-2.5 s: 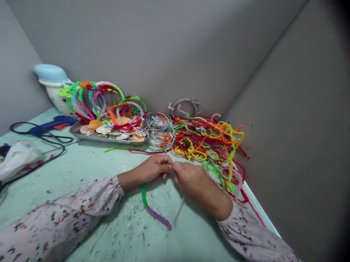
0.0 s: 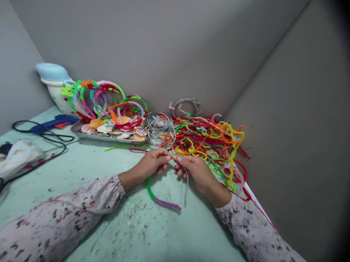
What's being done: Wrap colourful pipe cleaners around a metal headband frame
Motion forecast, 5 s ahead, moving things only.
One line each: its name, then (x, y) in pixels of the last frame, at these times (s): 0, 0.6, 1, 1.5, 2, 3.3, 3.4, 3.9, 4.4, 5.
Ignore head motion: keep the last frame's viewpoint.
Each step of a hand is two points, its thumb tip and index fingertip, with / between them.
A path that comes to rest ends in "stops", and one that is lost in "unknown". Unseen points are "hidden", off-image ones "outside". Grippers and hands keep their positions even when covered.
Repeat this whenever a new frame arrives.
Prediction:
orange pipe cleaner: (175, 159) (178, 159) (177, 158) (175, 162) (175, 161) (174, 169) (174, 170) (175, 170) (174, 163) (174, 164)
right hand: (178, 158)/(175, 164) (178, 161)/(177, 165) (178, 163)/(176, 163) (179, 164)/(175, 164) (179, 164)/(175, 162) (176, 162)/(178, 165) (175, 162)/(177, 165) (178, 166)/(174, 166) stops

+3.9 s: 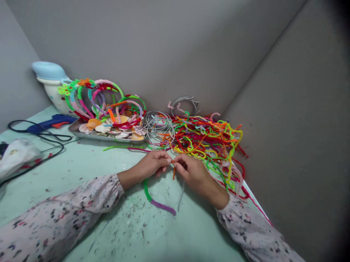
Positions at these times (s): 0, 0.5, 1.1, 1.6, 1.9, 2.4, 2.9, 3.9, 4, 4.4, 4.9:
orange pipe cleaner: (174, 169) (173, 162) (173, 163) (171, 156) (171, 157) (171, 159) (171, 160) (173, 157) stops
left hand: (173, 160)/(172, 165) (173, 159)/(170, 164) (173, 160)/(171, 165) (169, 155)/(166, 158) (170, 156)/(167, 160) stops
right hand: (176, 165)/(173, 165) (176, 166)/(174, 163) (177, 165)/(178, 168) (182, 157)/(179, 153) (176, 163)/(174, 158) (177, 166)/(173, 161) (179, 167)/(171, 162) (177, 158)/(174, 163) stops

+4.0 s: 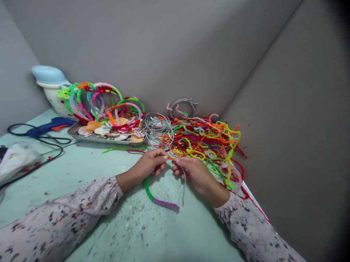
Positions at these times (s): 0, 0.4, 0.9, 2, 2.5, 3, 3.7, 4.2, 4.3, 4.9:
orange pipe cleaner: (172, 159) (172, 159) (173, 159) (173, 162) (172, 163) (172, 161) (172, 167) (173, 167) (172, 165) (172, 162)

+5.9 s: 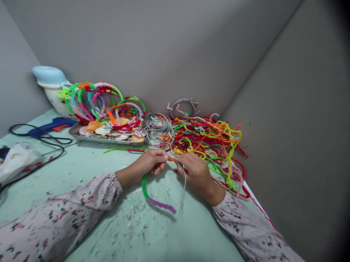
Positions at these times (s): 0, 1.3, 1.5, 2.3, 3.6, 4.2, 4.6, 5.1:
right hand: (178, 165)/(173, 162) (177, 158)/(174, 161) (178, 159)/(175, 159) (177, 158)/(176, 160) (180, 162)/(174, 160) (179, 164)/(173, 163) (179, 165)/(174, 163) (178, 158)/(178, 162)

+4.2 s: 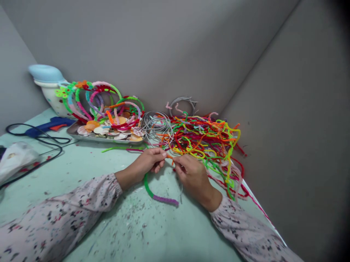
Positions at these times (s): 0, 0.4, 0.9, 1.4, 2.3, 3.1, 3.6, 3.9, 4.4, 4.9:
right hand: (177, 164)/(172, 162) (177, 164)/(172, 163) (176, 158)/(176, 161) (175, 160)/(170, 163) (176, 164)/(175, 165) (179, 157)/(176, 152) (176, 163)/(172, 158) (179, 164)/(172, 160) (179, 156)/(178, 158) (176, 159)/(174, 162)

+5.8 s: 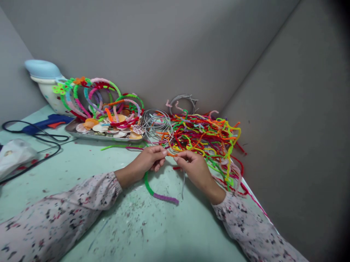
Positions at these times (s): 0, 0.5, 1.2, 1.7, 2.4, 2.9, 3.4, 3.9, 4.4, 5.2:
metal headband partly wrapped in purple and green: (147, 180) (146, 180) (145, 181) (144, 182) (144, 185) (144, 190) (143, 191) (143, 192) (143, 192) (150, 187)
orange pipe cleaner: (172, 154) (171, 155) (172, 157) (171, 158) (171, 159) (170, 161) (172, 163) (172, 162) (172, 163) (175, 157)
left hand: (169, 152)/(167, 157) (170, 152)/(167, 157) (171, 154)/(167, 160) (171, 155)/(167, 161) (170, 158)/(167, 163) (170, 161)/(166, 166) stops
right hand: (176, 158)/(175, 158) (178, 160)/(174, 161) (177, 157)/(175, 161) (176, 161)/(172, 164) (176, 165)/(175, 166) (176, 166)/(175, 167) (174, 167)/(172, 164) (178, 161)/(174, 163) (175, 162)/(176, 157) (183, 156)/(183, 153)

